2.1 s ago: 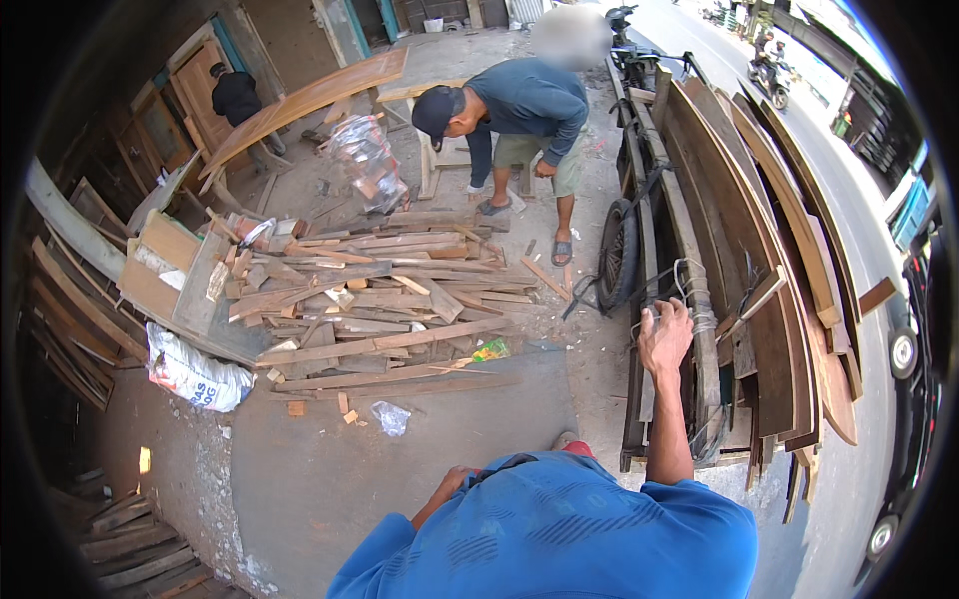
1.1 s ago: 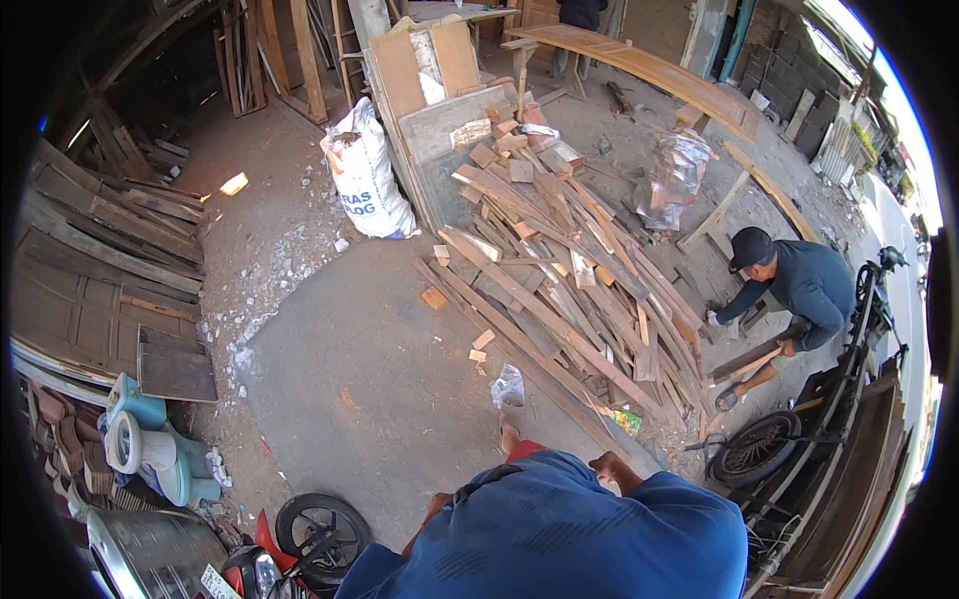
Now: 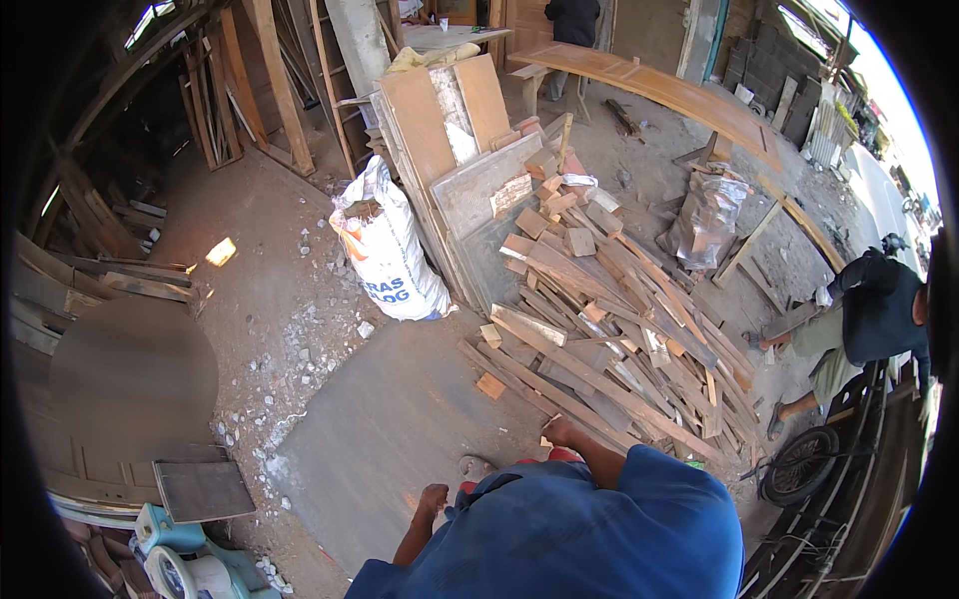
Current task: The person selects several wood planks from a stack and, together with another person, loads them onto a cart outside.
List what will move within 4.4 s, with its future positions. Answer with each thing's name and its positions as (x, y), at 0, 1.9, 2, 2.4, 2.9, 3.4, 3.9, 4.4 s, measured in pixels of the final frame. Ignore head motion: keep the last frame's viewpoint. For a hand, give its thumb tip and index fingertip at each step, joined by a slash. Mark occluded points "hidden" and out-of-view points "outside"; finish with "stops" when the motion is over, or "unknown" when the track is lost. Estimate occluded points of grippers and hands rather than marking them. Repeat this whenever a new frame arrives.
wide brown plank with a rotten edge: hidden (127, 321) (127, 321) (127, 321) (127, 321) (127, 321) (105, 322) (102, 309)
tall grey board with peeling paint: hidden hidden hidden (108, 297) (108, 297) (108, 297) (108, 297) (87, 330)
left hand: (450, 488)/(445, 491) (251, 385)/(250, 386) (253, 376)/(253, 378) (233, 326)/(237, 329) (192, 306)/(197, 309) (140, 320)/(141, 334) (100, 320)/(101, 334) (106, 307)/(103, 320)
right hand: (542, 433)/(548, 440) (305, 298)/(310, 299) (312, 294)/(315, 294) (259, 243)/(262, 244) (226, 256)/(230, 256) (203, 250)/(205, 250) (167, 263)/(168, 264) (105, 275)/(106, 278)

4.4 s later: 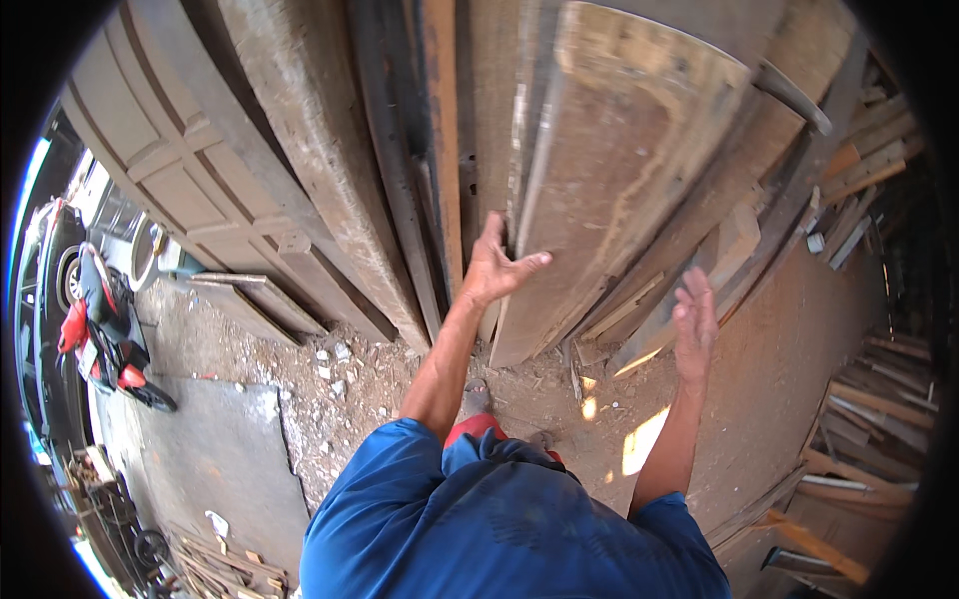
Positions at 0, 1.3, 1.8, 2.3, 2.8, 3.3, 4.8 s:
wide brown plank with a rotten edge: (599, 195) (666, 261) (671, 281) (676, 291) (662, 288) (656, 259) hidden
tall grey board with peeling paint: (532, 105) (666, 197) (673, 237) (681, 238) (662, 236) (627, 201) hidden
short narrow wooden beam: hidden (467, 276) (488, 294) (477, 325) (456, 357) (435, 380) (256, 569)
left hand: (551, 258)/(520, 221) (554, 314)/(538, 266) (506, 303)/(506, 280) (491, 339)/(492, 326) (446, 386)/(444, 368) (415, 388)/(401, 369) (244, 581)/(242, 560)
right hand: (679, 306)/(695, 273) (722, 246)/(752, 234) (703, 246)/(742, 232) (708, 246)/(752, 246) (742, 257)/(754, 230) (745, 255)/(744, 227) (258, 572)/(263, 552)

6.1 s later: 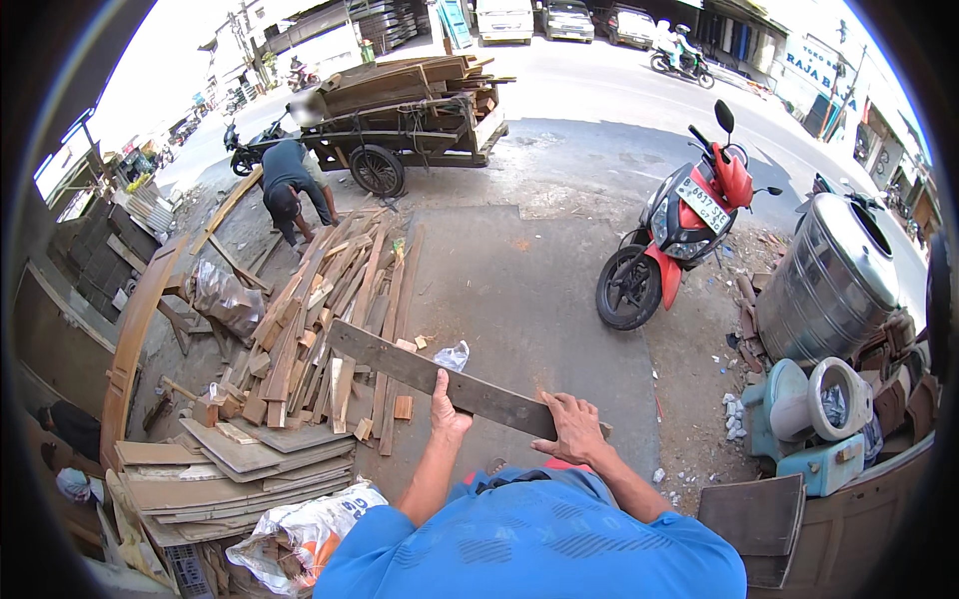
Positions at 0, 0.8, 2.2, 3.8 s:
short narrow wooden beam: (468, 391) (475, 192) hidden hidden
left hand: (444, 371)/(452, 368) (420, 267)/(421, 273) (402, 200)/(403, 205) (533, 339)/(534, 344)
right hand: (537, 443)/(551, 393) (511, 217)/(522, 214) (430, 53)/(435, 49) (410, 359)/(405, 358)

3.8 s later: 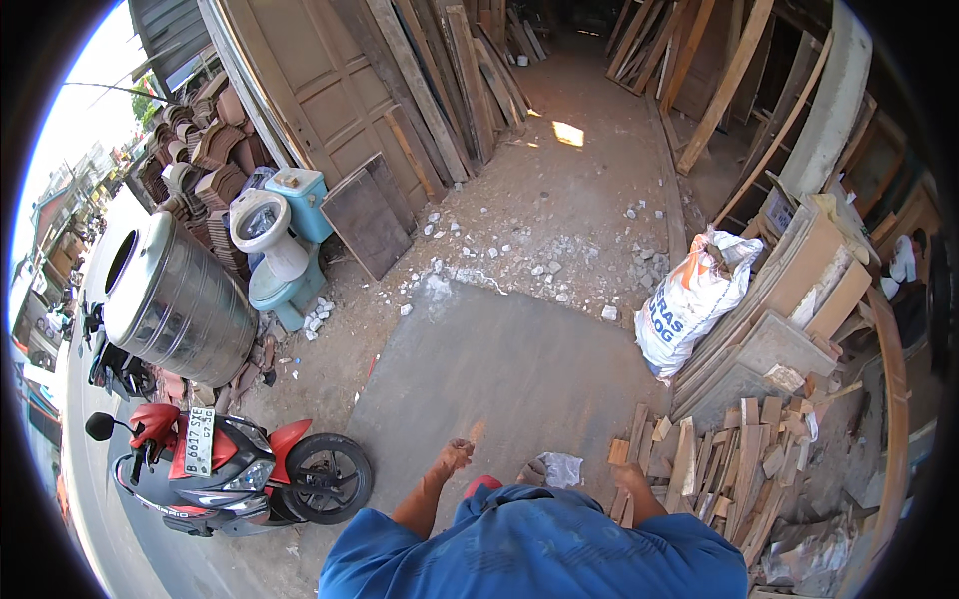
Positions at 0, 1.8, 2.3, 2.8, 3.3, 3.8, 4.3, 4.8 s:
left hand: (475, 446)/(474, 446) (528, 168)/(523, 173) (546, 119)/(543, 123) (512, 83)/(503, 86) (485, 51)/(472, 47) (481, 53)/(472, 47) (492, 37)/(482, 40) (507, 37)/(502, 40)
right hand: (615, 472)/(619, 477) (606, 187)/(607, 192) (617, 150)/(617, 153) (582, 98)/(583, 101) (587, 106)/(587, 109) (568, 83)/(569, 85) (528, 67)/(527, 70) (521, 65)/(521, 67)

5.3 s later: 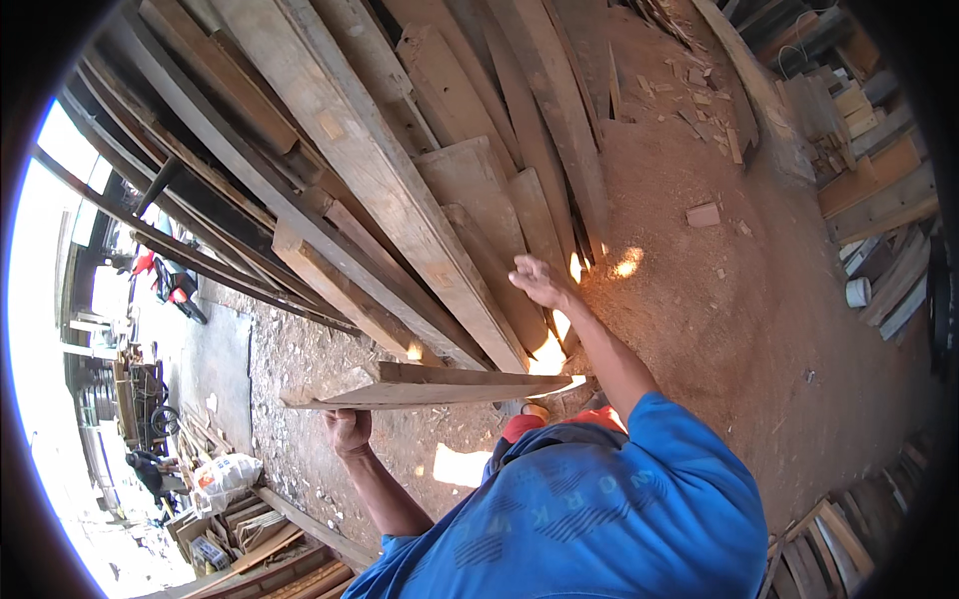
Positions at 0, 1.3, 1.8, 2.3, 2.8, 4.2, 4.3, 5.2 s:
flat pinkish plank with writing: (435, 388) (346, 359) (462, 399) (455, 423) (449, 428) (470, 350) (466, 352) (462, 380)
tall pale beam with a patched notch: (367, 172) (294, 238) (284, 382) (281, 412) (294, 418) (369, 308) (363, 311) (293, 335)
thick plank with a small end block: (491, 277) (491, 277) (491, 277) (495, 289) (563, 332) (574, 389) (575, 389) (572, 291)
left hand: (341, 413)/(334, 393) (336, 363)/(327, 307) (329, 356)/(343, 332) (326, 382)/(337, 361) (320, 395)/(327, 370) (331, 305)/(348, 291) (330, 307)/(347, 293) (327, 346)/(348, 326)
right hand: (511, 275)/(518, 261) (398, 291)/(386, 240) (422, 231)/(428, 202) (476, 262)/(476, 226) (560, 327)/(568, 296) (585, 428)/(594, 394) (585, 429)/(594, 395) (577, 283)/(586, 252)

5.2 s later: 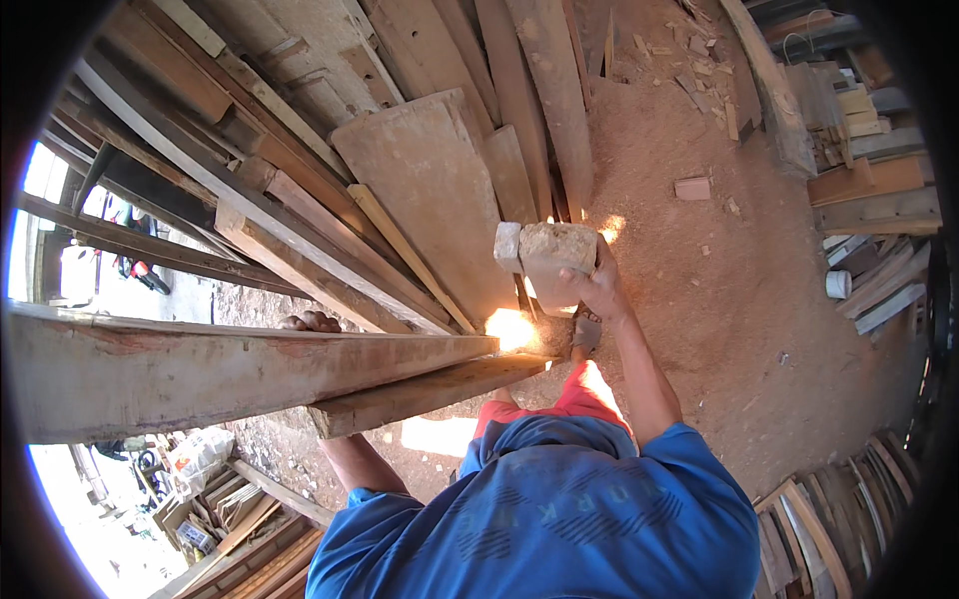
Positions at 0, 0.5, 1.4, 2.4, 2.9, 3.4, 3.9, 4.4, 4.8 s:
flat pinkish plank with writing: (427, 392) (393, 369) (448, 226) (448, 226) (448, 226) (448, 226) (448, 226) hidden hidden
tall pale beam with a patched notch: (225, 371) (212, 311) (319, 18) (319, 18) (319, 18) (319, 18) (319, 18) hidden hidden
thick plank with a small end block: (551, 270) (584, 250) (631, 307) (303, 467) (334, 461) (272, 512) (213, 476) (182, 443) (155, 421)
left hand: (275, 349)/(295, 325) (267, 368)/(276, 311) (399, 251)/(373, 242) (249, 466)/(243, 460) (287, 475)/(288, 451) (277, 536)/(265, 519) (221, 514)/(220, 504) (205, 497)/(206, 487) (176, 469)/(173, 458)
right hand: (562, 272)/(574, 232) (597, 221)/(618, 194) (705, 244)/(708, 157) (587, 320)/(570, 316) (553, 357)/(545, 329) (337, 387)/(331, 358) (217, 366)/(224, 363) (166, 344)/(172, 345) (146, 333)/(149, 333)

